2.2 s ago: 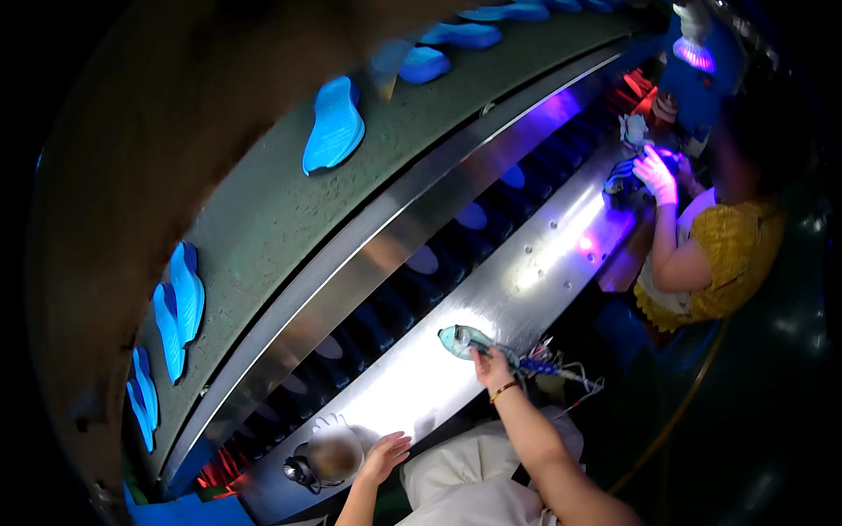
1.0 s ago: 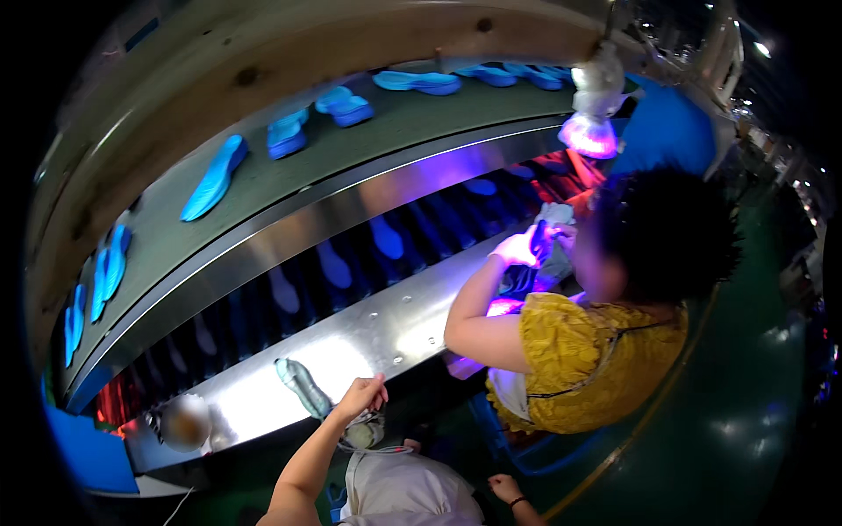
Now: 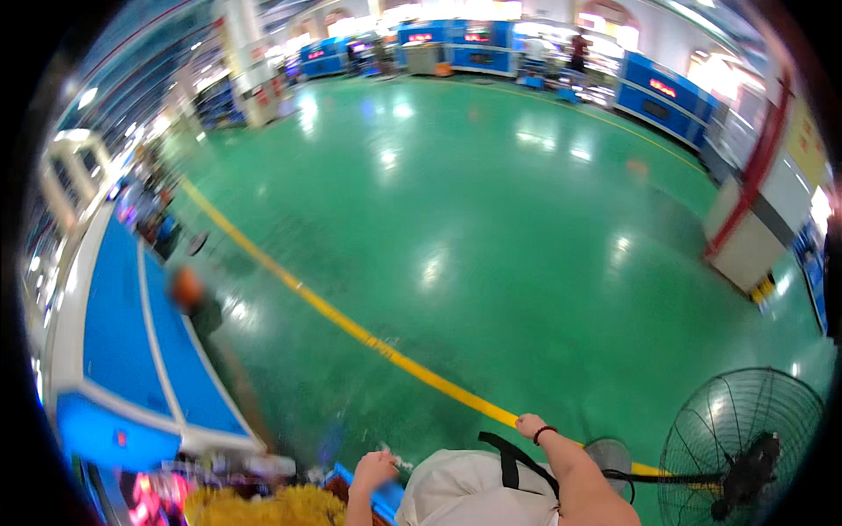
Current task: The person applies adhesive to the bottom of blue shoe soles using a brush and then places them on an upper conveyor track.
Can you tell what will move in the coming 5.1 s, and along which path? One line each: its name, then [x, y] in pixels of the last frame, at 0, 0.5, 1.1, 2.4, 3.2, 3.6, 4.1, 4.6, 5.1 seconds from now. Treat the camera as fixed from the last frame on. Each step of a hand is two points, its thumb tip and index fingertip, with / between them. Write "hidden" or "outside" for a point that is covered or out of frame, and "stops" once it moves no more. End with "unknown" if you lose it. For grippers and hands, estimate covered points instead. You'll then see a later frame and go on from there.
left hand: [387, 452]/[390, 463] [428, 336]/[430, 343] [627, 265]/[625, 271] [755, 348]/[752, 349] [779, 377]/[777, 379] [784, 365]/[782, 365] unknown
right hand: [514, 425]/[515, 426] [563, 441]/[563, 441] [614, 389]/[610, 393] [739, 424]/[734, 427] [764, 436]/[761, 439] [789, 430]/[787, 432] unknown

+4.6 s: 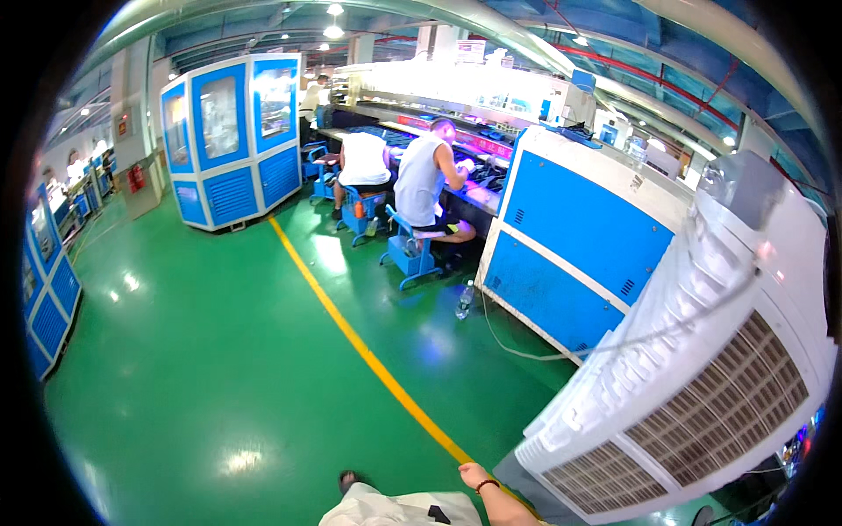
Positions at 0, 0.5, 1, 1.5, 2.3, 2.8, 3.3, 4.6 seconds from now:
blue shoe sole with black toe tip: hidden [570, 136] [570, 136] [569, 133] [525, 144] [517, 139] [497, 157] [495, 173]
left hand: outside [327, 328]/[326, 328] [426, 246]/[427, 248] [481, 214]/[484, 216] [510, 149]/[527, 158] [505, 144]/[520, 152] [487, 162]/[500, 172] [485, 175]/[494, 186]
right hand: [461, 470]/[461, 470] [475, 363]/[476, 363] [529, 206]/[531, 202] [568, 141]/[571, 130] [507, 165]/[507, 163] [498, 163]/[499, 160] [568, 134]/[569, 130] [553, 133]/[555, 131]

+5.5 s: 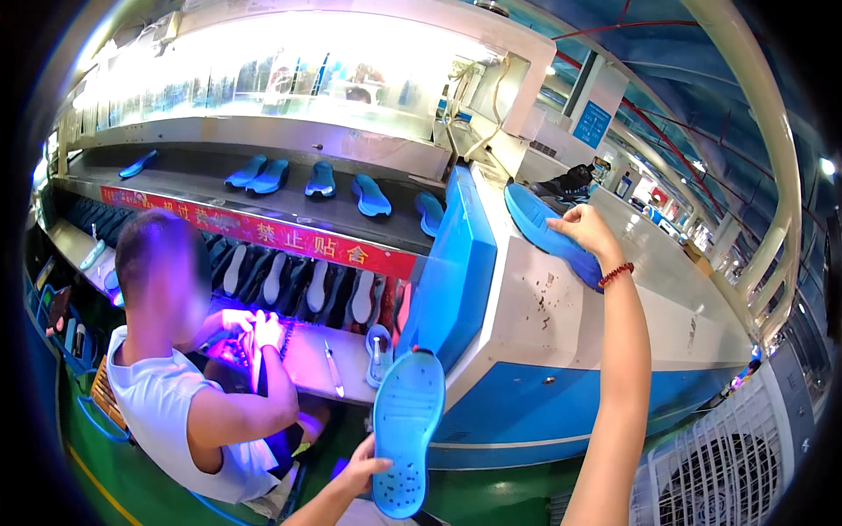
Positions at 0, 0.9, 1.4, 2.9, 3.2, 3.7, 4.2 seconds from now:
blue shoe sole with black toe tip: [405, 433] [421, 373] [412, 399] [557, 522] outside outside outside
blue shoe sole with black toe tip: [553, 234] [391, 417] [380, 438] [508, 506] outside [566, 479] [582, 206]
left hand: [388, 463]/[396, 431] [385, 431]/[384, 407] [378, 444]/[374, 426] [500, 514]/[506, 502] outside [557, 485]/[555, 475] [571, 191]/[565, 192]
right hand: [548, 224]/[564, 222] [506, 201]/[520, 199] [508, 273]/[519, 254] outside/[568, 516] outside outside outside

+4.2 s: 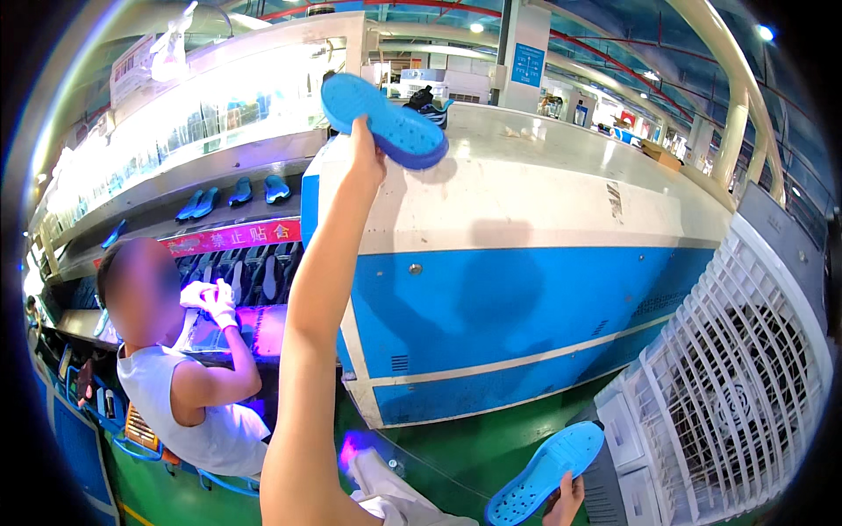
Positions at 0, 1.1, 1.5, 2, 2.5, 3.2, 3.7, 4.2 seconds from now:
blue shoe sole with black toe tip: [547, 473] [527, 425] [515, 430] [539, 462] outside hidden hidden hidden
blue shoe sole with black toe tip: [384, 121] [406, 114] [361, 94] [371, 151] hidden hidden hidden hidden
left hand: [363, 114]/[374, 118] [389, 104]/[392, 124] [377, 102]/[343, 118] [435, 152]/[389, 133] outside unknown
right hand: [569, 474]/[568, 468] [537, 434]/[534, 437] [525, 433]/[524, 431] [545, 490]/[549, 476] outside unknown

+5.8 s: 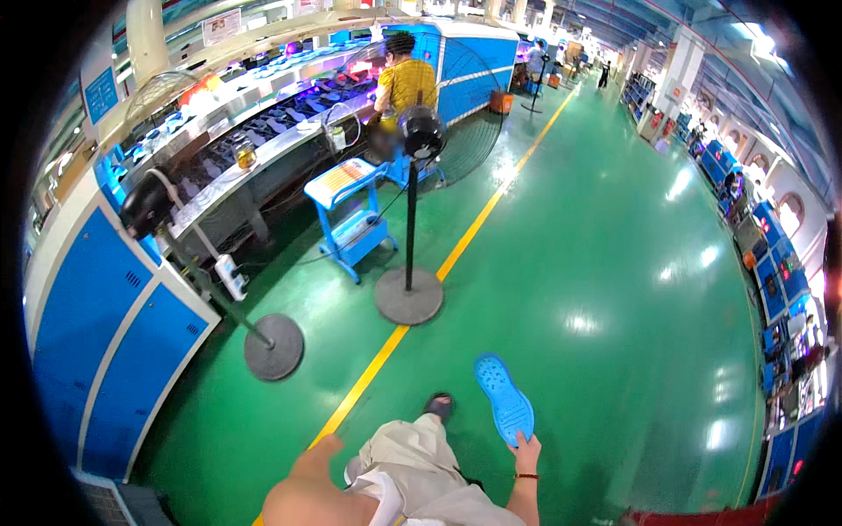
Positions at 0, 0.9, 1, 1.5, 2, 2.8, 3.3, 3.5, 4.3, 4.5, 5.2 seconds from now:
black-handled glue brush: hidden hidden hidden hidden [302, 131] [302, 131] [302, 131] [307, 133] [323, 142] [325, 144] [307, 132]
blue shoe sole with black toe tip: [505, 400] [556, 236] [537, 184] [466, 140] [393, 108] [334, 100] [314, 121] [301, 142] [264, 146] stops
left hand: [341, 443]/[336, 444] [495, 227]/[490, 229] [484, 220]/[479, 224] [465, 199]/[461, 209] [389, 107]/[389, 111] [323, 101]/[333, 98] [308, 114]/[313, 121] [294, 140]/[297, 147] [270, 142]/[261, 144] [243, 98]/[234, 95] [241, 89]/[229, 82]
right hand: [520, 435]/[519, 433] [569, 235]/[572, 238] [555, 187]/[557, 190] [461, 125]/[458, 125] [374, 88]/[372, 92] [320, 82]/[321, 85] [307, 104]/[308, 108] [305, 125]/[306, 130] [340, 139]/[335, 149] [340, 144]/[337, 147] [303, 135]/[303, 136]

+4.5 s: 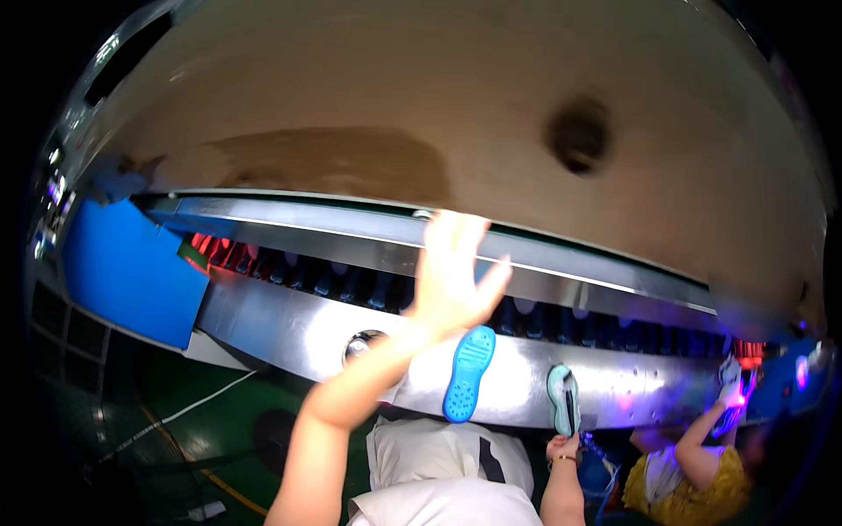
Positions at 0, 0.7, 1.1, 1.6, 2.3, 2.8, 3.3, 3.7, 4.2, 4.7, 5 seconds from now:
black-handled glue brush: [570, 408] [565, 393] [576, 416] [594, 408] [608, 390] [628, 410] [626, 388] [587, 416] [627, 426] [648, 416] [645, 427]
blue shoe sole with black toe tip: [468, 373] [468, 373] [468, 373] [468, 373] [472, 368] [523, 392] [561, 408] [534, 378] [554, 392] [571, 365] [562, 337]
blue shoe sole: hidden [501, 144] [477, 132] stops
blue shoe sole: [616, 175] [616, 175] [627, 182] hidden hidden [683, 199] stops
left hand: [502, 265]/[486, 218] [549, 174]/[527, 112] [622, 181]/[625, 160] [663, 320]/[682, 306] [449, 406]/[450, 405] [497, 383]/[543, 374] [536, 371]/[596, 387] [510, 361]/[551, 354] [533, 354]/[585, 359] [547, 341]/[608, 344] [523, 326]/[608, 323]
right hand: [579, 431]/[568, 437] [558, 383]/[559, 379] [566, 406]/[565, 401] [586, 404]/[585, 396] [607, 384]/[604, 374] [630, 411]/[629, 394] [623, 386]/[619, 372] [571, 410]/[576, 399] [601, 423]/[604, 407] [626, 416]/[631, 402] [621, 429]/[629, 417]

